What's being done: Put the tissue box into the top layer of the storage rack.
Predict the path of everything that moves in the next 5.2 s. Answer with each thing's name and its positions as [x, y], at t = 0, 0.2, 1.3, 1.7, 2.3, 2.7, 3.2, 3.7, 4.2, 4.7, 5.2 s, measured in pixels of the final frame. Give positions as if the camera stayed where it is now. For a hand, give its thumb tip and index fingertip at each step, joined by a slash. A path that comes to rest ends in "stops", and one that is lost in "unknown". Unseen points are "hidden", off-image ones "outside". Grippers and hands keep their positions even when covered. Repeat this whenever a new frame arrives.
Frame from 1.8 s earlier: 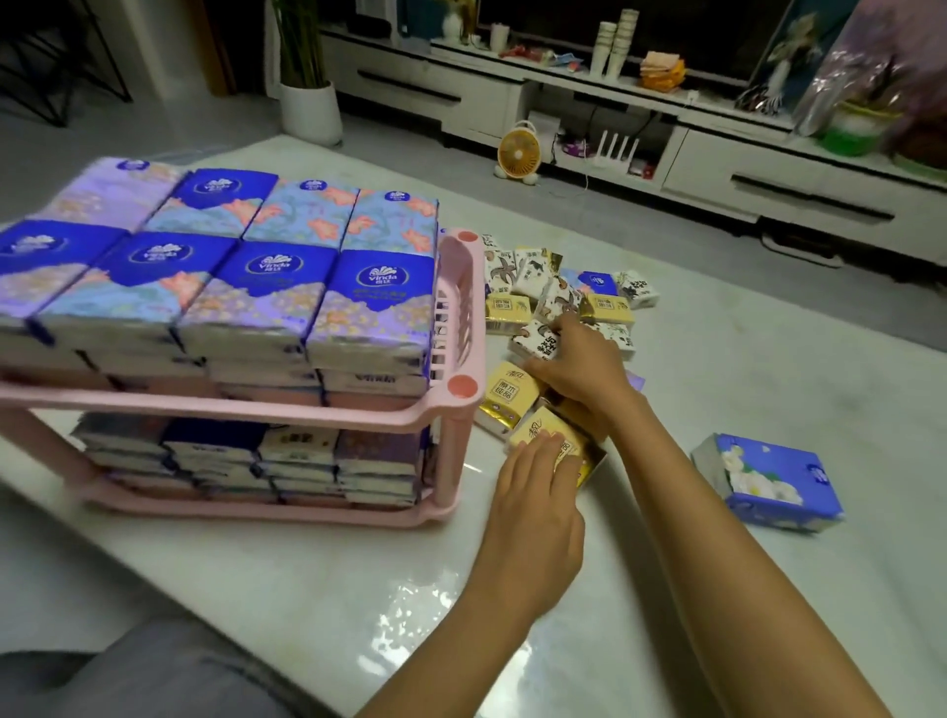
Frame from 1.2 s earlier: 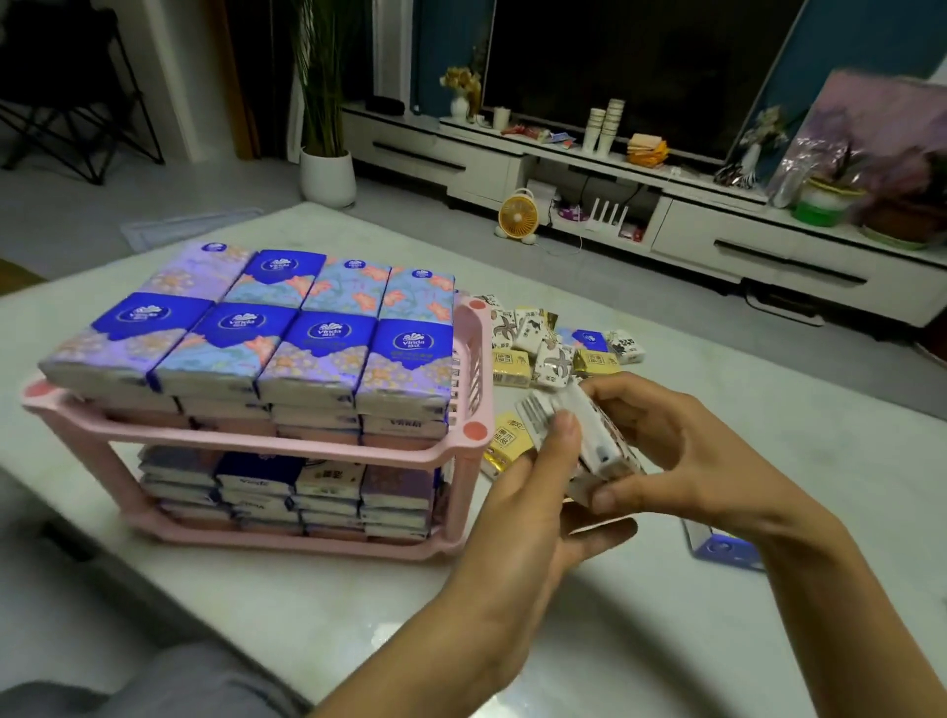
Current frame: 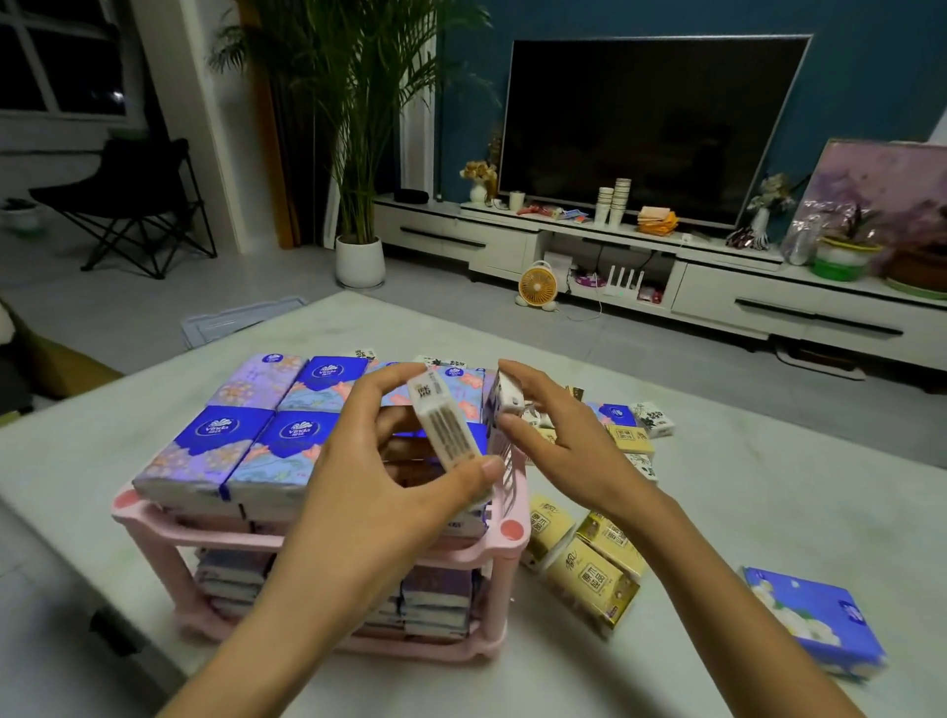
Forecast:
white patterned tissue pack: [444, 419] [449, 410] [525, 444] [503, 446] stops
white ink-print tissue pack: hidden hidden hidden hidden hidden hidden hidden hidden [573, 420] [555, 404] [577, 344]
left hand: [505, 481]/[450, 369] [517, 462]/[455, 356] [333, 381]/[324, 363] [203, 362]/[206, 355] [190, 355]/[227, 390] [163, 335]/[229, 369] [226, 347]/[292, 381] [180, 327]/[223, 338] [511, 351]/[508, 321] [532, 387]/[530, 359] [526, 345]/[514, 300]
right hand: [498, 410]/[497, 352] [491, 421]/[491, 366] [523, 455]/[523, 406] [489, 461]/[494, 422] [486, 378]/[478, 343] [493, 344]/[486, 348] [491, 345]/[470, 358] [587, 343]/[560, 347] [566, 428]/[579, 397] [548, 408]/[576, 398] [549, 335]/[577, 338]

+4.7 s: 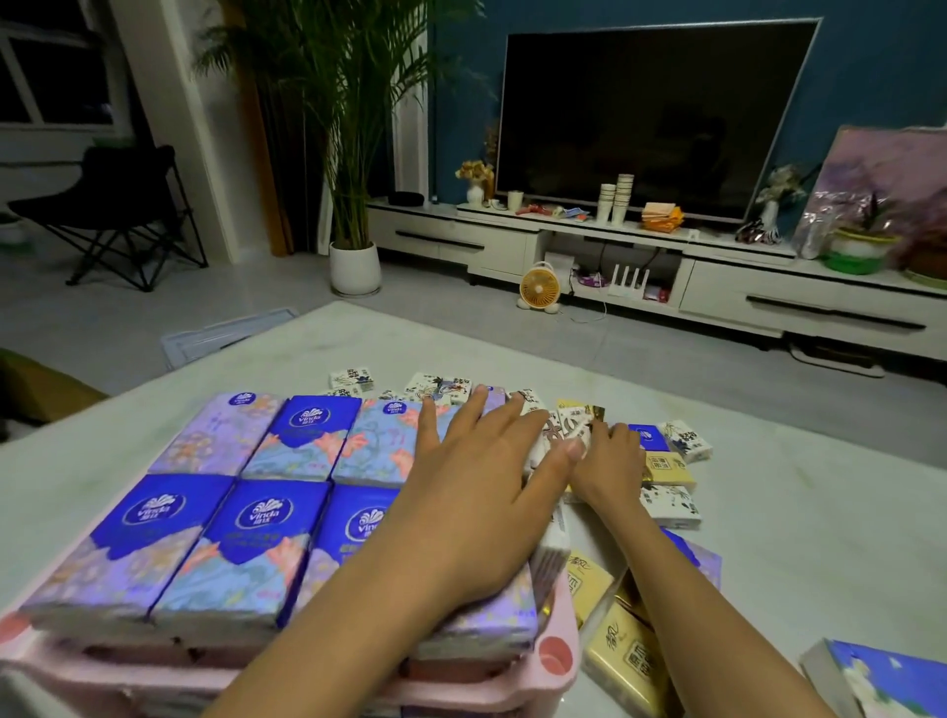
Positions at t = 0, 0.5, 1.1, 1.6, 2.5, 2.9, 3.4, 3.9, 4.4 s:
white ink-print tissue pack: hidden hidden [68, 392] [29, 502] [90, 484] [92, 517] [92, 504] stops
white ink-print tissue pack: [576, 429] [608, 367] [291, 349] [126, 407] [159, 425] [166, 420] [157, 428] stops
left hand: [570, 443]/[557, 394] [561, 387]/[539, 323] [36, 330]/[51, 353] [1, 432]/outside [60, 513]/[111, 510] [54, 452]/[83, 463] [76, 365]/[172, 371] [78, 363]/[181, 375] outside/[82, 432]
right hand: [567, 434]/[598, 420] [575, 358]/[607, 359] [218, 289]/[193, 271] [86, 375]/[79, 381] [127, 408]/[121, 420] [122, 410]/[124, 412] [557, 375]/[539, 374] [517, 396]/[461, 431] [512, 407]/[514, 382]

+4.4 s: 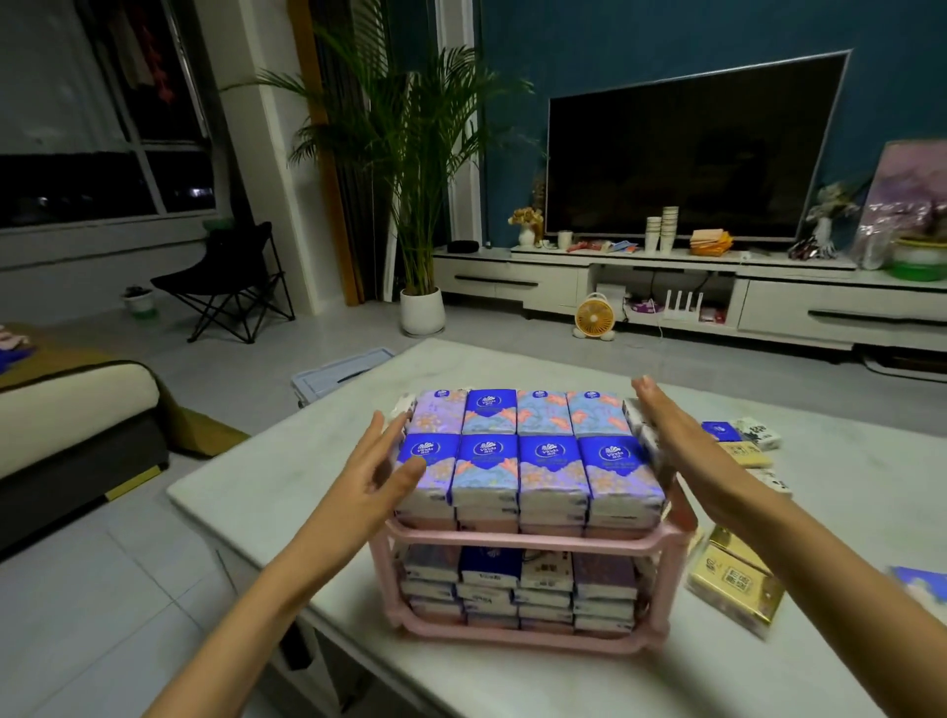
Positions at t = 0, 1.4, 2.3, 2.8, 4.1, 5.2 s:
lavender floral tissue pack: hidden [691, 418] [612, 378] [613, 310] [499, 338] [436, 359]
left hand: [427, 451]/[412, 397] [670, 366]/[646, 358] [591, 349]/[577, 349] [597, 328]/[591, 324] [487, 350]/[485, 347] [423, 355]/[432, 341]
right hand: [640, 376]/[628, 371] [707, 450]/[699, 439] [609, 395]/[596, 375] [595, 338]/[592, 293] [505, 437]/[495, 431] [514, 342]/[511, 331]

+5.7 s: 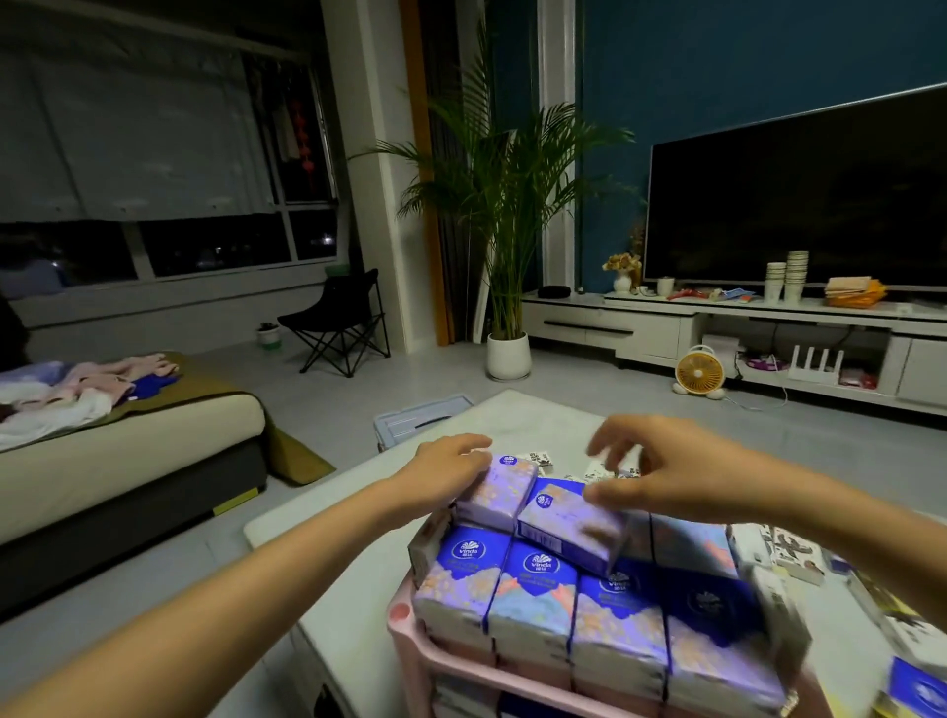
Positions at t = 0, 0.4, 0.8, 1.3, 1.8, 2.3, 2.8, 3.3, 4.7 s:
lavender floral tissue pack: [573, 524] [579, 538] [564, 498] [552, 501] stops
lavender floral tissue pack: [669, 491] [669, 491] [669, 491] [669, 491] [669, 491] [660, 490] [660, 496] [656, 485] [600, 484]
left hand: [494, 455]/[499, 444] [477, 437]/[499, 447] [488, 449]/[508, 440] [487, 460]/[508, 453] [477, 415]/[496, 421] [521, 424]/[535, 444] [586, 487]/[599, 471] [574, 529]/[589, 510] [517, 459]/[523, 420]
right hand: [575, 494]/[573, 460] [590, 592]/[527, 508] [530, 528]/[541, 458] [515, 495]/[535, 458] [563, 410]/[572, 419] [657, 481]/[653, 460] [634, 506]/[647, 470] [640, 498]/[651, 456] [598, 509]/[587, 455]

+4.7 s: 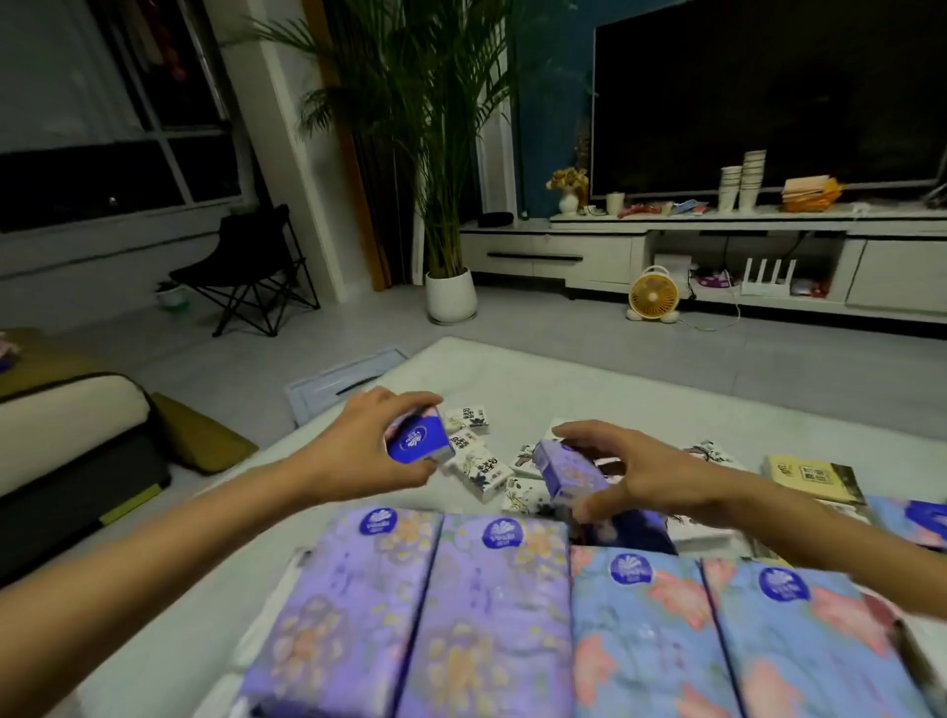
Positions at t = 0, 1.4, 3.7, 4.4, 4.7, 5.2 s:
lavender floral tissue pack: [571, 477] [658, 679] stops
blue and coral tissue pack: [419, 437] [760, 392] [855, 689] stops
left hand: [439, 464]/[449, 391] [680, 263]/[662, 428] [286, 516]/[331, 553] [313, 542]/[360, 500] [231, 523]/[276, 466] unknown
right hand: [572, 518]/[549, 434] [869, 549]/[817, 178] outside/[835, 478] [881, 615]/[798, 497] outside/[916, 480] unknown

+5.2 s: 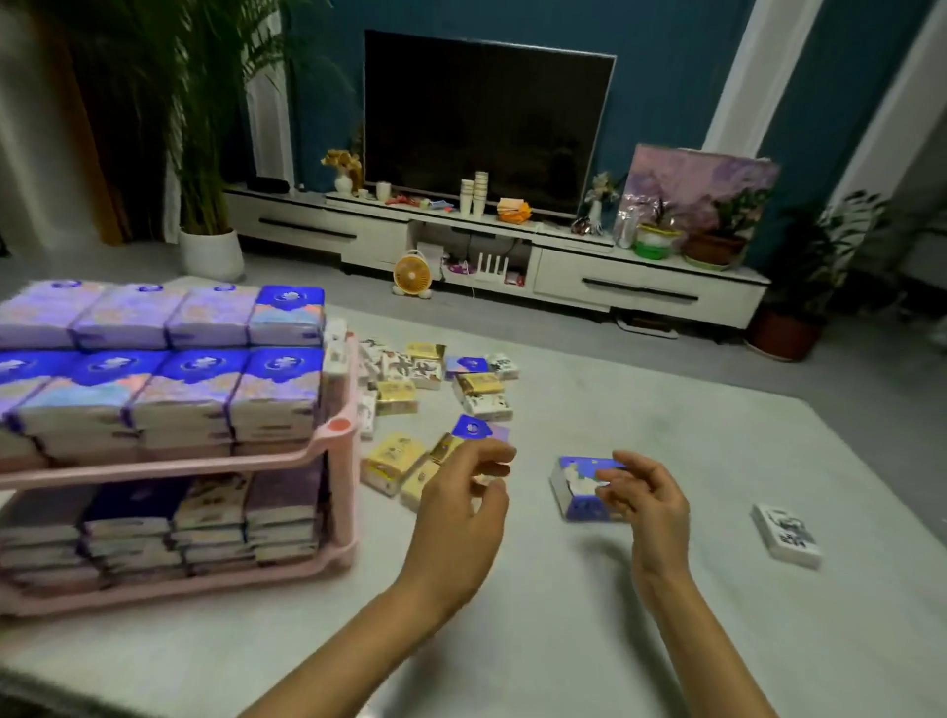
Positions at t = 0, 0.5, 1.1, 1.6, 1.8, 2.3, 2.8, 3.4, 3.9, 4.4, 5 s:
blue and lavender tissue pack: [479, 432] [479, 432] [437, 429] [452, 439] [457, 440] [475, 432] [424, 454] [66, 372] [61, 364] [43, 363] [20, 359]
blue and coral tissue pack: [468, 366] [468, 366] [468, 366] [459, 366] [458, 367] [466, 390] [459, 320] [70, 363] [51, 363] [58, 360] [59, 359]
left hand: [500, 473]/[522, 455] [468, 457]/[479, 436] [445, 416]/[450, 416] [448, 426]/[449, 424] [451, 426]/[450, 423] [468, 418]/[469, 418] [395, 454]/[369, 370] outside outside/[12, 373] outside outside
right hand: [611, 484]/[610, 457] [498, 441]/[496, 400] [443, 461]/[428, 420] [443, 362]/[461, 346] [445, 368]/[467, 364] [452, 395]/[469, 378] [452, 366]/[449, 294] [88, 404]/[3, 352] [62, 397]/outside [64, 395]/[2, 353] [57, 397]/[6, 343]

